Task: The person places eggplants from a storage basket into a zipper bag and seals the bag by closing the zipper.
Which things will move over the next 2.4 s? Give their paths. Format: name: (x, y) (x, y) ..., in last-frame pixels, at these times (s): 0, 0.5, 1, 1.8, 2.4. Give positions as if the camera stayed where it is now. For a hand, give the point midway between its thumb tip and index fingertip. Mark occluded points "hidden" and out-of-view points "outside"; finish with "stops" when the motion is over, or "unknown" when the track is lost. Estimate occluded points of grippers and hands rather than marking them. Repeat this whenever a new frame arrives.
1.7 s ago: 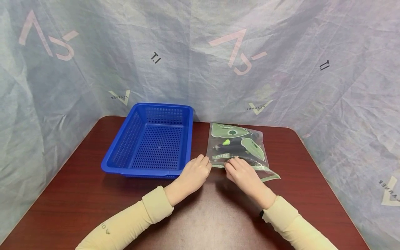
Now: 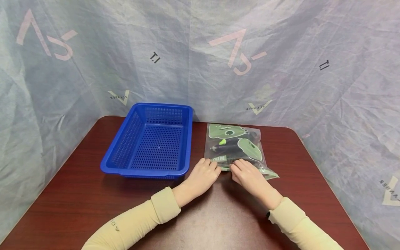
right hand: (235, 171) (244, 173) (253, 173) (268, 173) (273, 174)

